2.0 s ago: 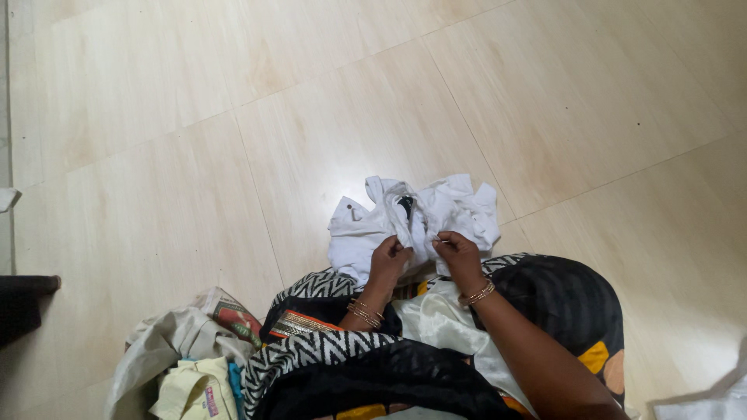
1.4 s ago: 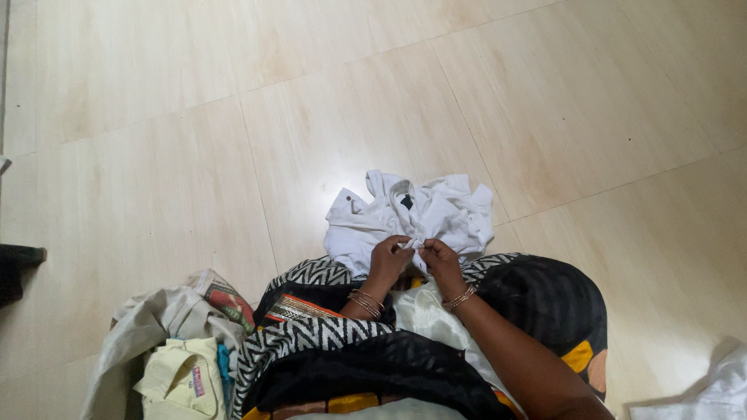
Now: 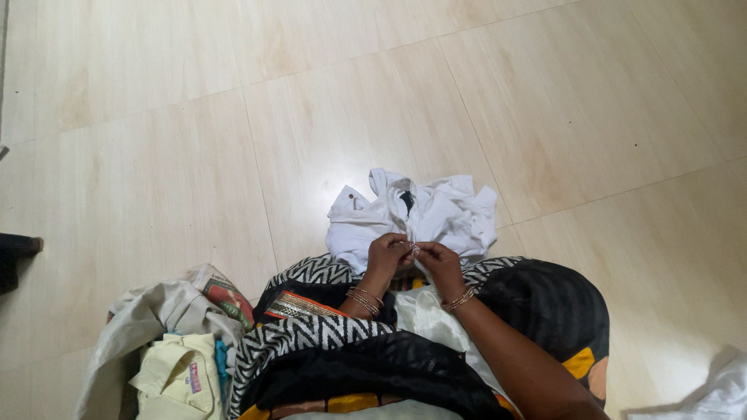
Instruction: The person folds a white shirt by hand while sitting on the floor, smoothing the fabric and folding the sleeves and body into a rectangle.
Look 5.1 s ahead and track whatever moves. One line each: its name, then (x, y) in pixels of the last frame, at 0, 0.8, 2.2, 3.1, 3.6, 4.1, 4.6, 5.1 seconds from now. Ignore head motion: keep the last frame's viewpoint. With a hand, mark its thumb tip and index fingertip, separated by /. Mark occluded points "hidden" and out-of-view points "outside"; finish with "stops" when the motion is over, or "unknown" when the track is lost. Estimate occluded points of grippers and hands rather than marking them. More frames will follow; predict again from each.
white button-up shirt: (412, 219) (410, 215) (402, 218) (419, 212) (424, 230) (405, 218) stops
left hand: (410, 243)/(409, 241) (415, 241)/(414, 244) (415, 244)/(415, 245) (405, 242)/(399, 232) (372, 252)/(373, 238) (432, 251)/(424, 245) (415, 235)/(414, 242) (425, 248)/(425, 247)
right hand: (418, 253)/(415, 247) (425, 244)/(424, 242) (423, 250)/(426, 241) (485, 211)/(483, 213) (510, 211)/(506, 204) (449, 223)/(446, 214) (454, 226)/(450, 219) (426, 243)/(431, 222)

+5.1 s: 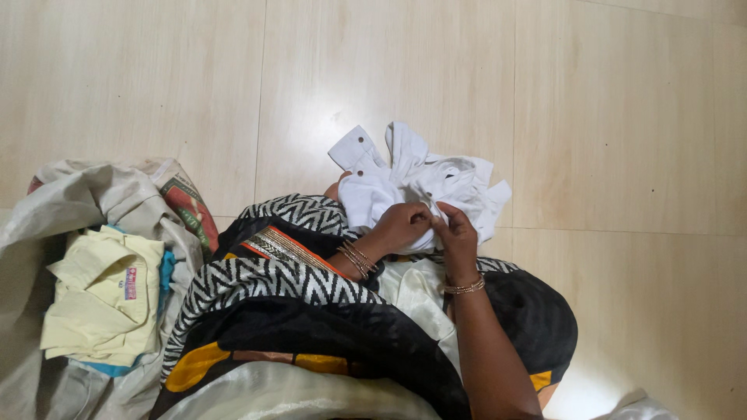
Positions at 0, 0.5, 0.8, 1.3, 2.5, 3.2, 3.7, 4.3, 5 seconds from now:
white button-up shirt: (420, 187) (422, 185) (424, 189) (435, 205) (463, 210) (487, 210) (457, 202) (420, 197) (425, 177)
left hand: (429, 225)/(429, 225) (433, 225)/(424, 200) (442, 242)/(447, 225) (466, 309)/(470, 283) (436, 239)/(438, 232) (439, 247)/(436, 240) (377, 216)/(373, 216) (349, 172)/(340, 167) (436, 217)/(435, 189)
right hand: (435, 222)/(447, 202) (480, 212)/(482, 196) (494, 213)/(496, 193) (508, 215)/(510, 193) (583, 228)/(574, 210) (620, 243)/(600, 198) (578, 228)/(569, 207) (468, 207)/(460, 216) (468, 213)/(468, 207)

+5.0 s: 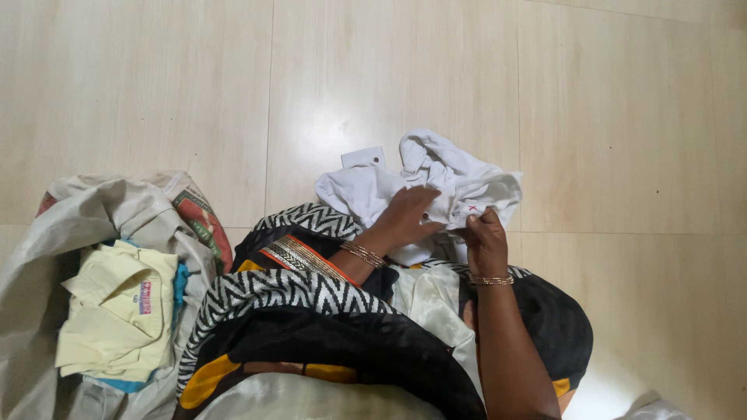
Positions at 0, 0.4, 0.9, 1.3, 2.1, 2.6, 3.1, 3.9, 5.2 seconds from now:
white button-up shirt: (427, 183) (425, 188) (428, 187) (426, 187) (428, 189) (433, 200) (439, 193) stops
left hand: (439, 222)/(437, 195) (445, 230)/(441, 220) (438, 217)/(434, 213) (439, 215)/(436, 214) (432, 216)/(436, 214) (411, 190)/(411, 185) (459, 243)/(460, 227) (447, 267)/(440, 245) (441, 226)/(436, 224)
right hand: (470, 218)/(471, 212) (475, 214)/(473, 203) (447, 221)/(449, 225) (453, 218)/(451, 221) (444, 225)/(439, 216) (510, 215)/(515, 214) (472, 218)/(464, 221) (525, 210)/(518, 219) (454, 219)/(454, 212)

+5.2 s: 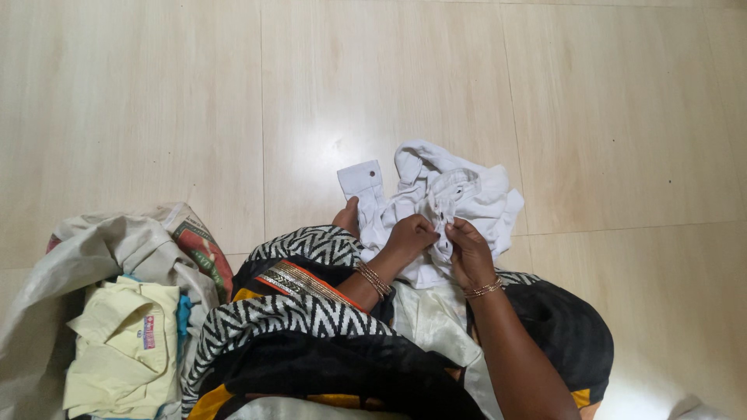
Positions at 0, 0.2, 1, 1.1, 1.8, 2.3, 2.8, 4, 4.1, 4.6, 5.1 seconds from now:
left hand: (438, 236)/(433, 234) (428, 225)/(424, 227) (427, 219)/(427, 223) (428, 218)/(428, 222) (423, 215)/(423, 224) (413, 211)/(415, 217) (413, 213)/(413, 213) (413, 211)/(410, 208) stops
right hand: (450, 228)/(449, 221) (454, 226)/(453, 219) (436, 235)/(438, 228) (437, 234)/(438, 228) (429, 237)/(429, 229) (421, 254)/(420, 246) (445, 245)/(441, 239) (527, 214)/(531, 192) (531, 213)/(533, 185) (468, 231)/(474, 216) (500, 210)/(492, 210)

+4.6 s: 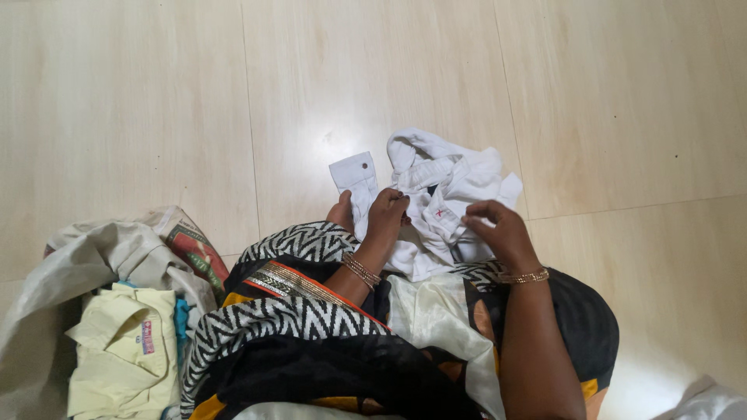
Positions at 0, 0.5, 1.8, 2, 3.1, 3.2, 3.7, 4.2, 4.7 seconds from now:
left hand: (407, 199)/(405, 199) (407, 199)/(406, 200) (409, 205)/(408, 197) (416, 206)/(413, 195) (407, 198)/(404, 177) (412, 204)/(411, 174) (418, 196)/(415, 196) (427, 223)/(420, 207) (420, 200)/(427, 192)
right hand: (464, 221)/(471, 206) (496, 198)/(489, 198) (512, 195)/(525, 181) (492, 202)/(495, 189) (459, 212)/(457, 200) (457, 218)/(453, 208) (467, 217)/(468, 201) (459, 217)/(463, 196) (484, 206)/(485, 183)

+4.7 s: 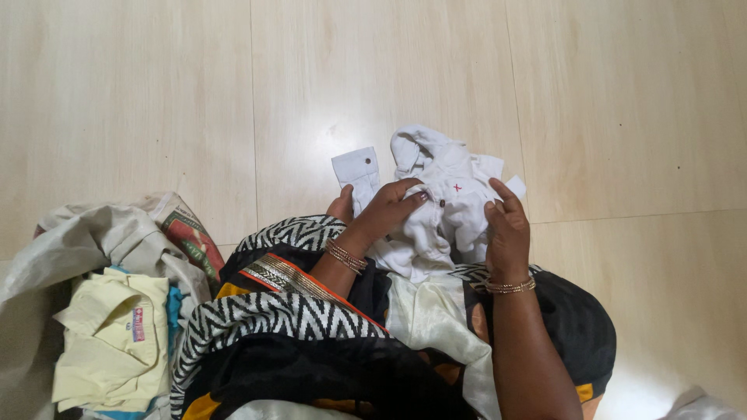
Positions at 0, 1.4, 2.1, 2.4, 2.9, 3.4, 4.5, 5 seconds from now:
left hand: (425, 199)/(432, 191) (433, 216)/(432, 210) (431, 211)/(429, 210) (429, 207)/(426, 207) (427, 211)/(425, 205) (423, 214)/(420, 208) (412, 189)/(416, 188) (421, 198)/(422, 200)
right hand: (489, 207)/(491, 185) (442, 217)/(443, 212) (439, 217)/(437, 208) (443, 217)/(434, 206) (442, 213)/(434, 212) (431, 222)/(433, 215) (426, 219)/(432, 203) (457, 202)/(456, 192)

